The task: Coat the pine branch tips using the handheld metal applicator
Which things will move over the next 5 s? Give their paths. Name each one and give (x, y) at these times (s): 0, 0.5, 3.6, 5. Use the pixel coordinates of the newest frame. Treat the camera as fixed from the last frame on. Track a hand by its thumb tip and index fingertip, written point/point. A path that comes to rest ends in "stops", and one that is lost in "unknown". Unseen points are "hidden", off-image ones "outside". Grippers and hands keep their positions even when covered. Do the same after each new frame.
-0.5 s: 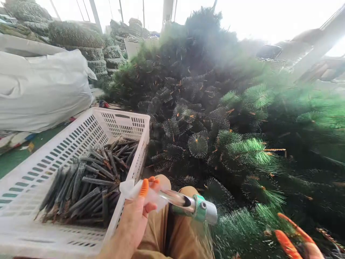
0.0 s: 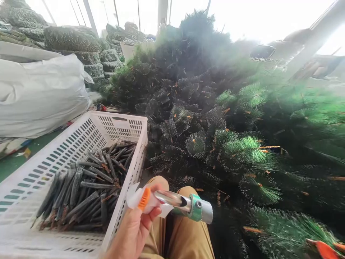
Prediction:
bunch of translucent plastic sleeves: (143, 199) (164, 202) (145, 204) (141, 219)
left hand: (154, 190)/(154, 184) (176, 201)/(178, 204) (167, 200)/(166, 190) (144, 202)/(149, 205)

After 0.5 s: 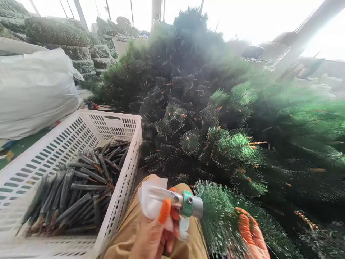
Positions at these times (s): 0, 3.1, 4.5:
bunch of translucent plastic sleeves: (155, 201) (136, 205) (132, 220)
left hand: (167, 200)/(170, 202) (158, 199)/(159, 189) (136, 202)/(142, 205)

